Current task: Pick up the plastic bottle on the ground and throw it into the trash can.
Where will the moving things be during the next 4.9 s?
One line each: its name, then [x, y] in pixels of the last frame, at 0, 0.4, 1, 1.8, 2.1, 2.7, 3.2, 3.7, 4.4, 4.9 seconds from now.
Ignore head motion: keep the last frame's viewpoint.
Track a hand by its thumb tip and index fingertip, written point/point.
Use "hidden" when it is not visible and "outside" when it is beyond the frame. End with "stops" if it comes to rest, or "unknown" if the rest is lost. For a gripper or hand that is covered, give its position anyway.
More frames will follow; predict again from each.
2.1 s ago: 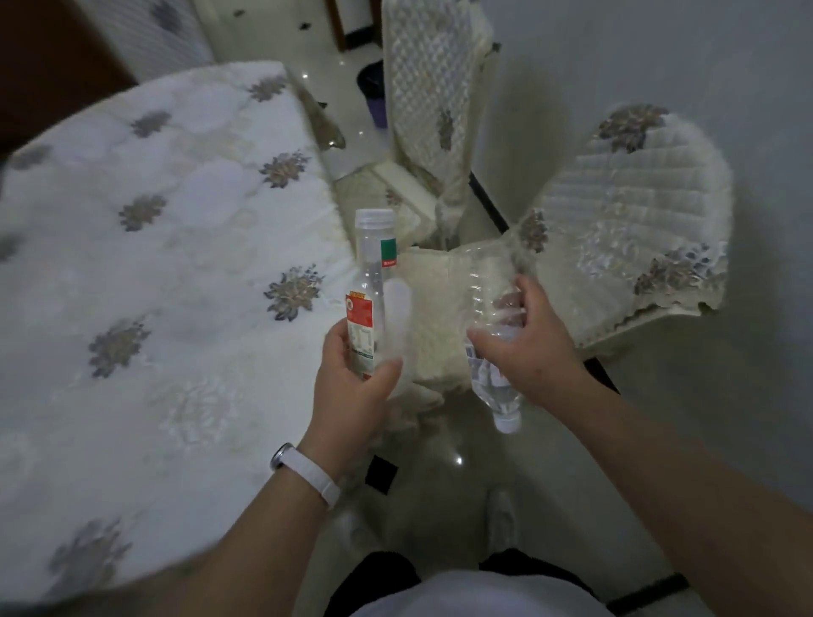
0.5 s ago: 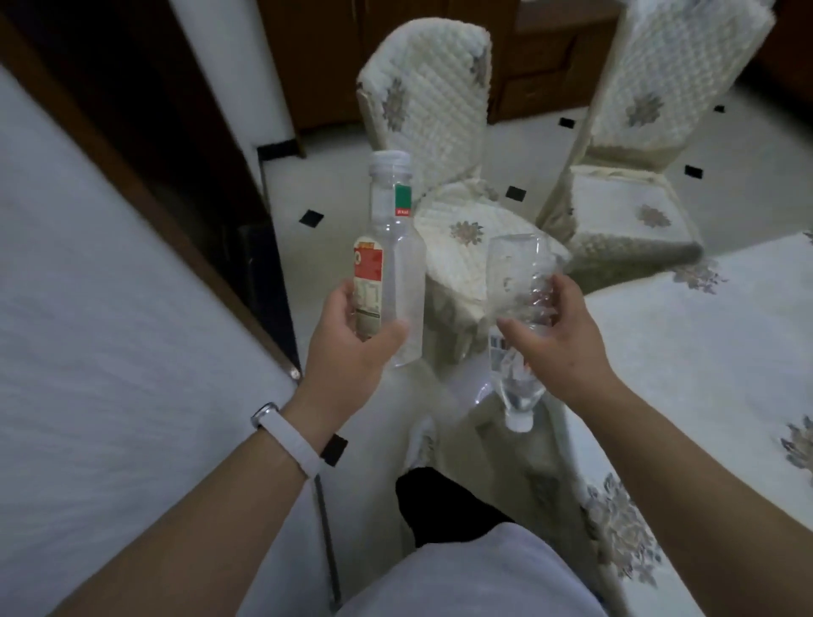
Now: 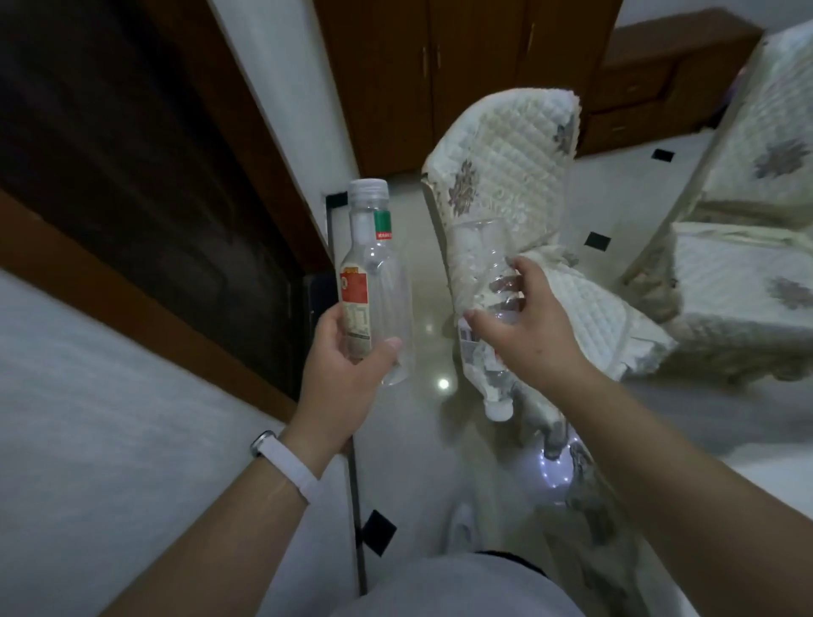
plastic bottle with red and green label: [375, 288] [358, 187] [364, 96] [334, 31] [333, 38] outside outside outside outside outside
clear ribbed plastic bottle: [486, 308] [451, 227] [446, 135] [415, 57] [398, 42] [438, 15] outside outside outside outside
left hand: [396, 341]/[369, 301] [376, 228]/[356, 199] [371, 127]/[359, 107] [339, 57]/[329, 41] [333, 54]/[330, 45] [390, 6]/outside outside outside outside outside
right hand: [468, 309]/[505, 257] [434, 224]/[467, 183] [431, 131]/[464, 106] [403, 52]/[426, 35] [389, 40]/[412, 21] [429, 10]/outside outside outside outside outside

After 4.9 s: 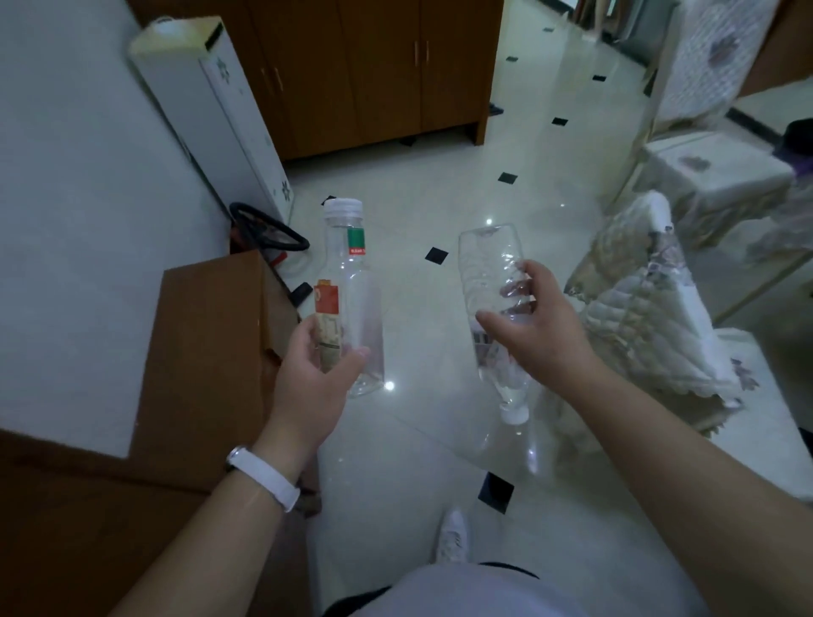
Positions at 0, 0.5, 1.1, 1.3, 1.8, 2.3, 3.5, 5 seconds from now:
plastic bottle with red and green label: [349, 303] [381, 170] [401, 68] [425, 60] outside outside outside outside
clear ribbed plastic bottle: [498, 313] [476, 203] [473, 109] [487, 108] [542, 44] [576, 28] outside outside
left hand: [367, 348]/[346, 318] [388, 203]/[377, 184] [401, 96]/[396, 79] [423, 86]/[419, 68] [486, 21]/[485, 1] [522, 10]/outside outside outside
right hand: [478, 311]/[511, 262] [458, 194]/[489, 168] [456, 104]/[489, 82] [473, 97]/[505, 84] [532, 34]/[558, 20] [565, 23]/[588, 11] outside outside

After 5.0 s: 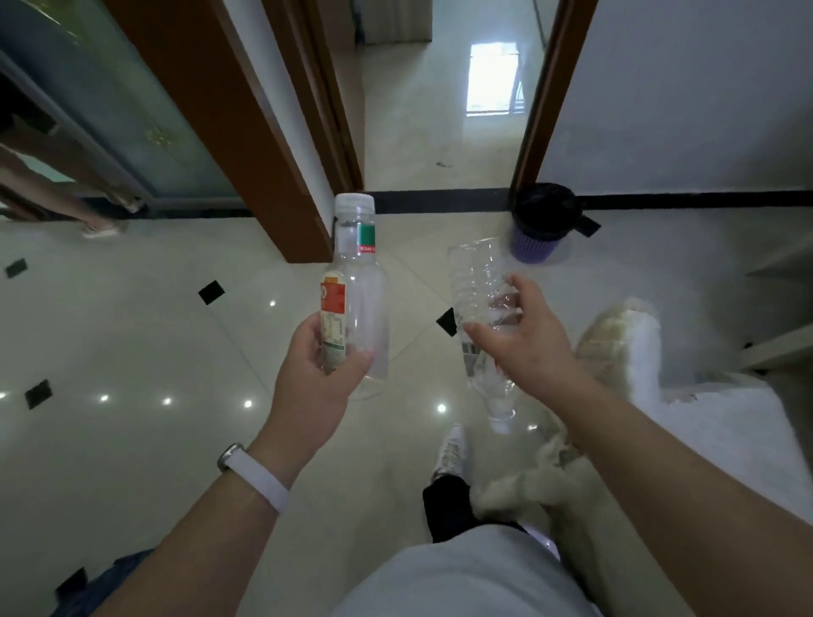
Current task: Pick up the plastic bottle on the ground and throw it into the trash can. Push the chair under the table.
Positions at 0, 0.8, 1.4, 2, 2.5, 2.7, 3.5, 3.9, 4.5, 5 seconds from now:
plastic bottle with red and green label: [354, 300] [405, 89] [496, 23] outside [604, 70] [593, 115] [546, 205] stops
clear ribbed plastic bottle: [484, 324] [501, 135] [567, 95] [646, 63] [614, 129] [595, 165] [555, 224] stops
left hand: [368, 351]/[349, 320] [401, 114]/[399, 96] [483, 46]/[487, 29] [600, 0]/outside [589, 69]/[596, 64] [580, 115]/[587, 109] [555, 185]/[566, 182] [599, 125]/[610, 131] outside/[726, 0] outside
right hand: [466, 321]/[498, 271] [479, 106]/[501, 76] [547, 46]/[589, 30] [649, 10]/[684, 10] [622, 83]/[647, 97] [598, 130]/[618, 137] [570, 197]/[582, 207] [610, 137]/[614, 153] [713, 9]/[724, 37] outside

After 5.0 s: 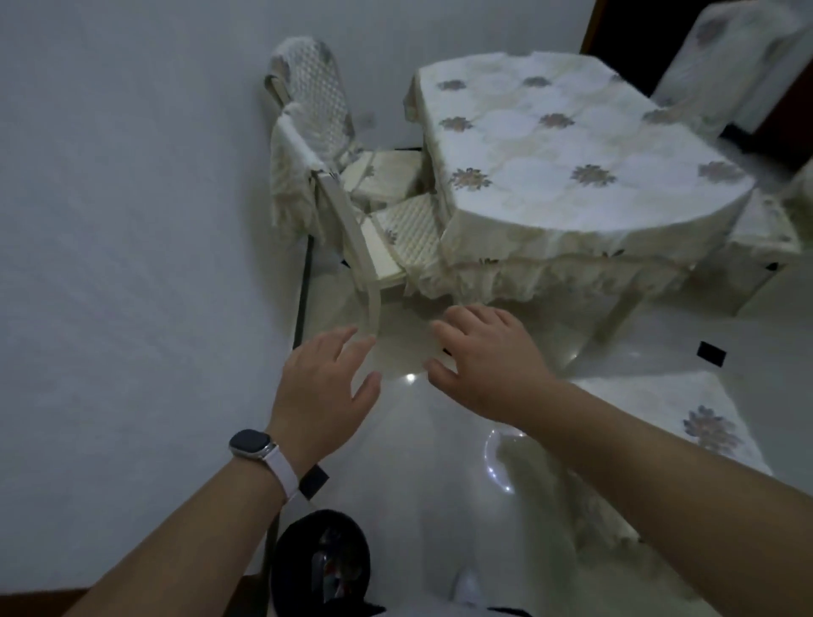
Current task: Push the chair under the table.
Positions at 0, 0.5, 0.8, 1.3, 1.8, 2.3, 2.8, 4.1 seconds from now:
chair with quilted cream cover: [356, 229] [356, 229] [356, 229] [356, 229] [356, 229] [356, 229] [329, 197] [395, 173]
left hand: [372, 372]/[364, 343] [388, 282]/[380, 257] [335, 212]/[332, 196] [298, 152]/[294, 141] [297, 131]/[292, 117] [284, 140]/[282, 134] [289, 142]/[293, 129] [370, 80]/[375, 75]
right hand: [431, 360]/[442, 337] [442, 272]/[450, 250] [386, 200]/[400, 188] [341, 140]/[351, 135] [328, 113]/[332, 110] [312, 137]/[318, 133] [291, 150]/[302, 145] [374, 93]/[383, 90]

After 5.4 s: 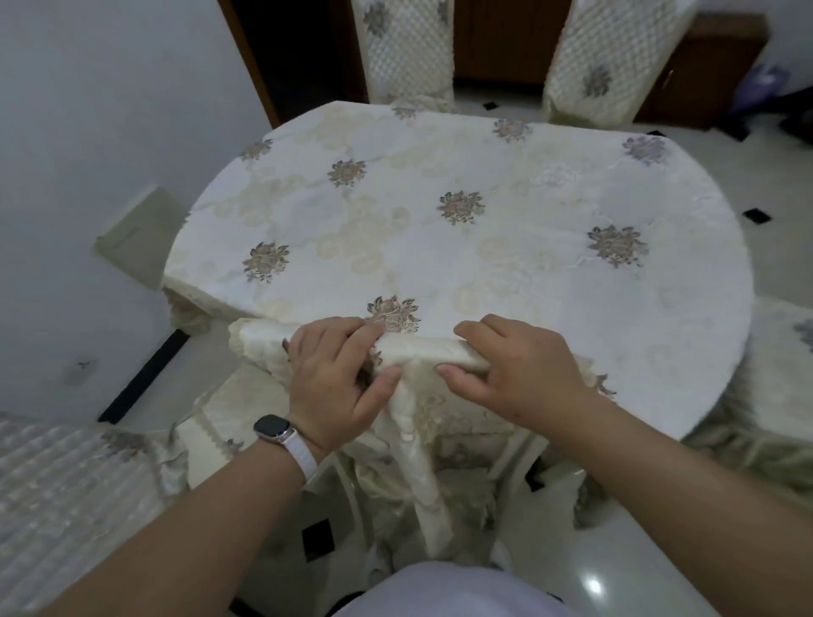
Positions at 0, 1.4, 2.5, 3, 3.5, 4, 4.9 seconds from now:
chair with quilted cream cover: [417, 388] [377, 473] [430, 488] [426, 468] [437, 440] [425, 430] [408, 478]
left hand: [395, 353]/[381, 324] [316, 442]/[310, 409] [376, 452]/[357, 423] [383, 441]/[368, 408] [395, 415]/[385, 383] [384, 406]/[381, 379] [361, 437]/[362, 404]
right hand: [441, 360]/[462, 336] [411, 468]/[460, 453] [477, 468]/[528, 464] [465, 459]/[518, 460] [471, 433]/[519, 438] [456, 431]/[496, 423] [435, 447]/[436, 403]

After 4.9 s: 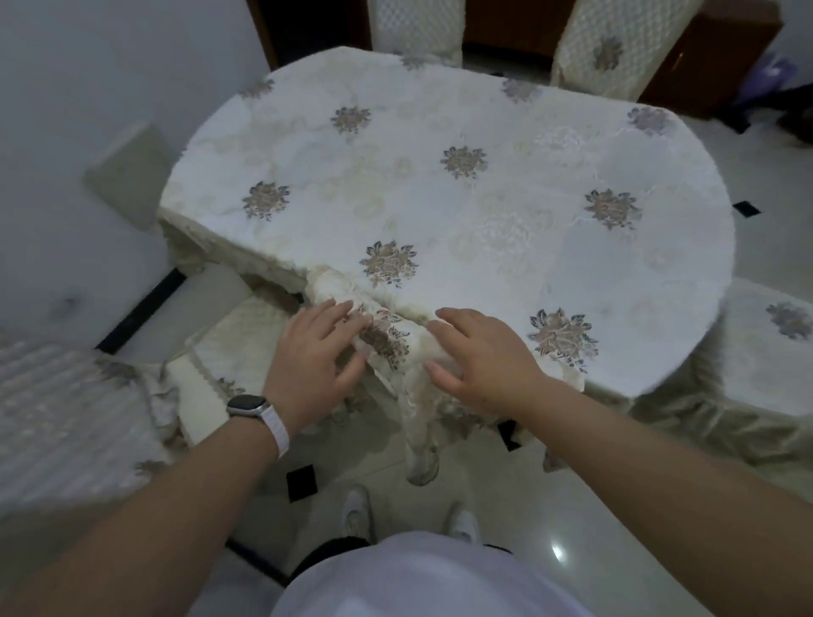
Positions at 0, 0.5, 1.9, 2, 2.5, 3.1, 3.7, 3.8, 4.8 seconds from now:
chair with quilted cream cover: [89, 413] [89, 413] [89, 413] [89, 413] outside outside outside outside [52, 360]
left hand: [360, 348]/[363, 320] [210, 411]/[204, 377] outside outside outside outside outside outside [48, 378]/[17, 391]
right hand: [430, 361]/[433, 326] [297, 382]/[291, 338] outside outside outside outside outside outside outside

